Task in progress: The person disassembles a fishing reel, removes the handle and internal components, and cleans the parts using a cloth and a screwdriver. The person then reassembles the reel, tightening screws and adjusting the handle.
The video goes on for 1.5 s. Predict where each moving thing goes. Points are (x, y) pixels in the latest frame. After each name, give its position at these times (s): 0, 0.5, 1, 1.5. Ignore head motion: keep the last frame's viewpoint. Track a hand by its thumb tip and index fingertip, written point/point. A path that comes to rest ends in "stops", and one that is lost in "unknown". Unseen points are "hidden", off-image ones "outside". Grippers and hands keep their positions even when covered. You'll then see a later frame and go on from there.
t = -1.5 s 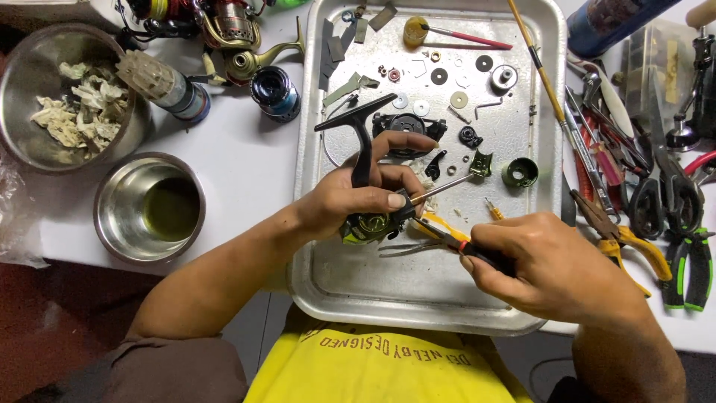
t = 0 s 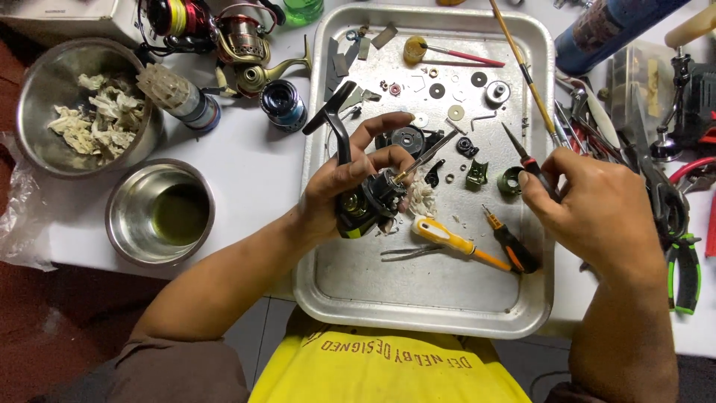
black fishing reel body: (367, 199) (381, 181) (371, 207) (368, 213)
red and black needle-nose pliers: (531, 166) (572, 146) (611, 145) (604, 146)
left hand: (365, 170)/(406, 121) (387, 145)/(385, 129) (382, 171)/(408, 142) (379, 177)/(411, 146)
right hand: (523, 180)/(547, 187) (548, 157)/(587, 143) (591, 144)/(644, 143) (586, 149)/(644, 138)

